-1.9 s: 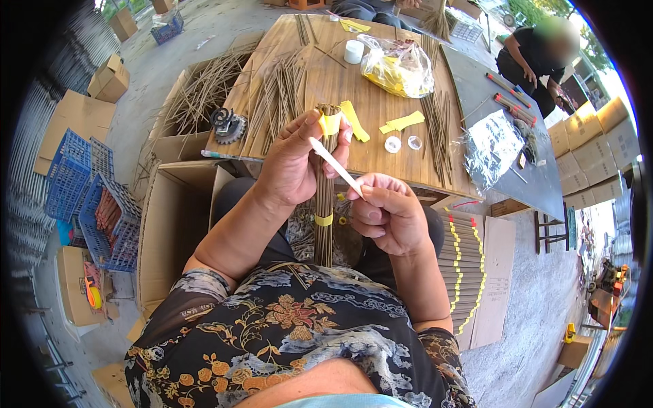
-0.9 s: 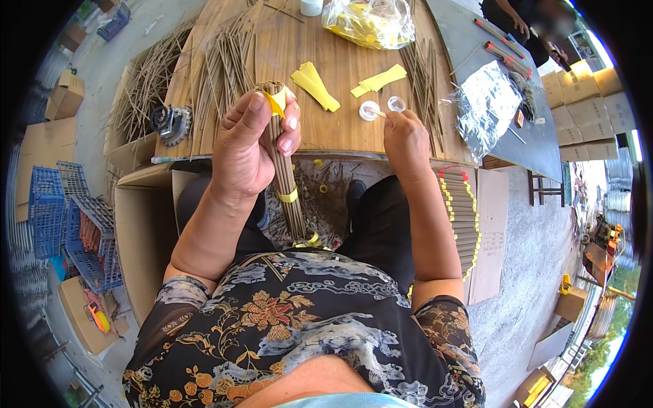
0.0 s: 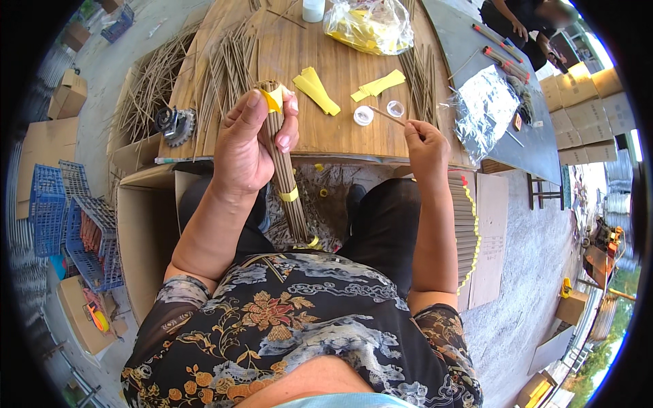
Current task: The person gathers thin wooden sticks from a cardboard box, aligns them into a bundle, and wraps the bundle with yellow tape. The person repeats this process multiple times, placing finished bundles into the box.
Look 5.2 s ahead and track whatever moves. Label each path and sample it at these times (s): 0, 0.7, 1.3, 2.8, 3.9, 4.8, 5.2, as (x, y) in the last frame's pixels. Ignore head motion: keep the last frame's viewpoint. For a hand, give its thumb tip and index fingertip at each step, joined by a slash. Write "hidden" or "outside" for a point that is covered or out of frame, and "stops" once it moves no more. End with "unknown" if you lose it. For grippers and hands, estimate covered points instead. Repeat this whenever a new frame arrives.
bundle of thin wooden sticks with yellow bands: (286, 182) (275, 235) (271, 247) (283, 195) (297, 287) (284, 260) (288, 214)
flat pale pink glue spatula: (389, 116) (305, 155) (298, 168) (362, 107) hidden hidden (368, 119)
left hand: (248, 95)/(285, 98) (229, 135)/(287, 132) (216, 146)/(277, 144) (285, 109)/(304, 112) (288, 220)/(343, 208) (227, 147)/(297, 133) (248, 161)/(288, 143)
right hand: (411, 125)/(411, 123) (364, 155)/(354, 169) (362, 167)/(347, 177) (369, 119)/(379, 105) (315, 232)/(298, 184) (334, 239)/(293, 113) (271, 213)/(266, 192)

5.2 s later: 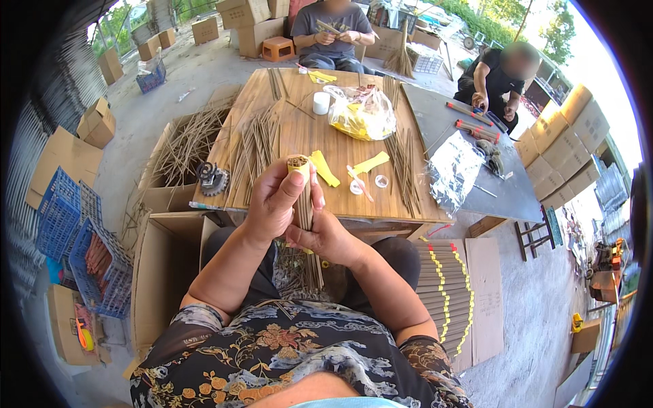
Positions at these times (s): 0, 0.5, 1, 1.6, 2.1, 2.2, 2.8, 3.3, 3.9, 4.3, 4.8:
bundle of thin wooden sticks with yellow bands: (306, 226) (305, 220) (305, 229) (306, 211) (326, 215) (330, 223) (312, 195) (276, 193) (323, 194) (311, 205) (301, 206)
left hand: (296, 173)/(313, 174) (300, 169)/(301, 174) (309, 178)/(312, 186) (312, 170)/(312, 168) (316, 178)/(306, 160) (296, 177)/(296, 165) (248, 193)/(260, 166) (218, 143)/(226, 160) (295, 195)/(314, 182) (301, 204)/(322, 197) (299, 201)/(316, 207)
right hand: (291, 236)/(289, 223) (292, 224)/(291, 199) (286, 237)/(285, 195) (291, 214)/(306, 192) (311, 200)/(318, 187) (327, 187)/(329, 182) (363, 176)/(350, 177) (317, 223)/(333, 196) (305, 224)/(314, 234) (296, 237)/(306, 243) (295, 236)/(312, 249)

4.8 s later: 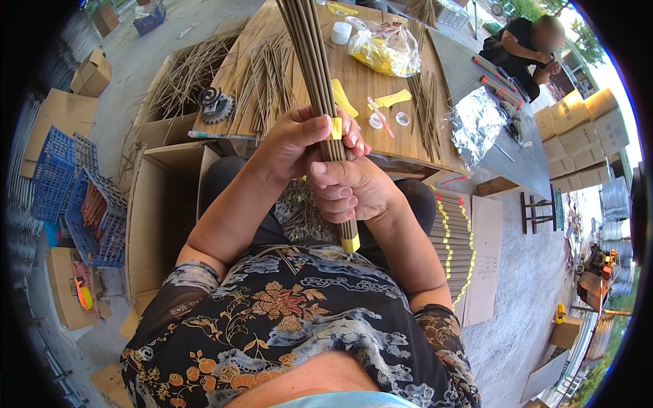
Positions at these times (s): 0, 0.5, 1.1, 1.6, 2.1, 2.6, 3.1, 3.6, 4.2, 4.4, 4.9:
bundle of thin wooden sticks with yellow bands: (329, 126) (328, 117) (322, 115) (316, 117) (331, 111) (325, 115) (336, 111) (302, 132) (307, 127) (306, 137) (312, 131)
left hand: (328, 119)/(345, 131) (323, 103)/(339, 129) (333, 101)/(335, 115) (314, 93)/(319, 127) (323, 121)/(342, 119) (327, 119)/(344, 115) (309, 103)/(291, 80) (251, 30)/(281, 26) (266, 16)/(267, 28) (264, 13)/(272, 27) (270, 13)/(276, 27)
right hand: (317, 163)/(336, 180) (328, 155)/(335, 175) (304, 163)/(310, 164) (311, 171)/(319, 173) (316, 147)/(323, 148) (308, 165)/(311, 166) (326, 142)/(337, 144) (305, 184)/(317, 184) (312, 163)/(324, 161) (305, 187)/(311, 193) (311, 177)/(317, 179)

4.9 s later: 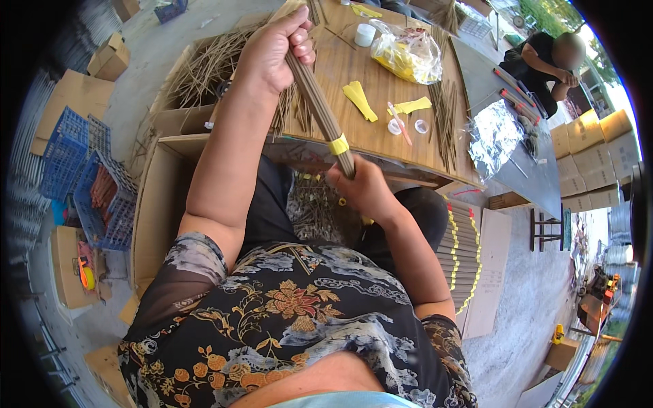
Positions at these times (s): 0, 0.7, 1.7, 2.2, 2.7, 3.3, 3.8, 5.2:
bundle of thin wooden sticks with yellow bands: (333, 133) (343, 139) (345, 135) (341, 142) (344, 144) (343, 140) (340, 149) (332, 141)
left hand: (298, 9)/(303, 24) (333, 20)/(332, 34) (349, 38)/(355, 49) (340, 33)/(343, 48) (337, 37)/(344, 44) (335, 40)/(337, 50) (304, 26)/(303, 39) (327, 43)/(335, 56)
right hand: (327, 179)/(333, 181) (327, 150)/(335, 127) (321, 135)/(330, 143) (318, 143)/(327, 149) (316, 151)/(326, 152) (320, 144)/(331, 149) (340, 155)/(344, 127) (318, 170)/(325, 175)

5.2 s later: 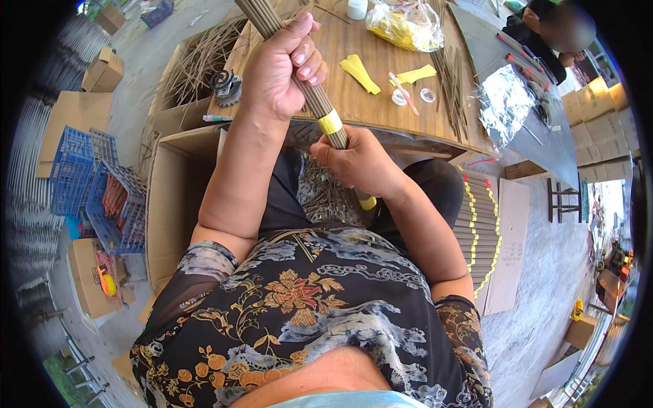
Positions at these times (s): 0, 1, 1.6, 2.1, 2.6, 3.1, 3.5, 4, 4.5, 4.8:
bundle of thin wooden sticks with yellow bands: (328, 118) (331, 125) (337, 118) (335, 118) (329, 119) (334, 127) (351, 129) (345, 109) (371, 121) (363, 122)
left hand: (305, 17)/(316, 29) (311, 17)/(325, 26) (313, 14)/(320, 21) (308, 11)/(324, 14) (321, 55)/(330, 45) (346, 56)/(352, 53) (242, 7)/outside (376, 90)/(370, 95) (412, 109)/(391, 109) (414, 137)/(382, 114)
right hand: (317, 150)/(326, 154) (309, 133)/(311, 137) (317, 128)/(325, 128) (314, 122)/(317, 122) (317, 125)/(322, 114) (311, 133)/(318, 125) (327, 121)/(330, 117) (330, 124)/(331, 114) (328, 143)/(327, 119) (417, 146)/(431, 106)

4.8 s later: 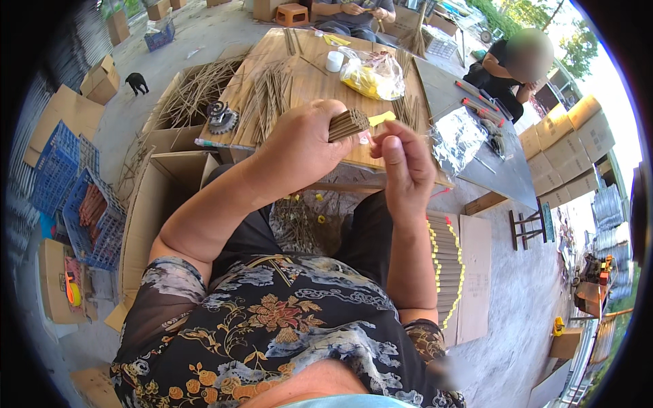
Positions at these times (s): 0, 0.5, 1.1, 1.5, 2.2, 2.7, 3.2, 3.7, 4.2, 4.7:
bundle of thin wooden sticks with yellow bands: (332, 131) (331, 205) (262, 235) (252, 205) (238, 189) (219, 196) (231, 199) (248, 217) (252, 223) (251, 225)
yellow paper strip: hidden hidden hidden hidden (338, 116) (326, 113) (287, 166) (306, 174) (293, 199) (283, 194)
left hand: (366, 139)/(344, 127) (351, 217)/(355, 199) (299, 208)/(302, 227) (270, 186)/(277, 205) (256, 163)/(260, 179) (241, 158)/(250, 176) (256, 129)/(273, 136) (290, 156)/(300, 164) (277, 191)/(287, 188) (275, 196)/(286, 187)
right hand: (369, 151)/(380, 124) (352, 180)/(360, 186) (303, 215)/(305, 199) (292, 173)/(285, 168) (345, 129)/(348, 131) (332, 125)/(338, 126) (294, 173)/(294, 174) (308, 184)/(304, 176) (295, 203)/(291, 209) (283, 198)/(286, 212)

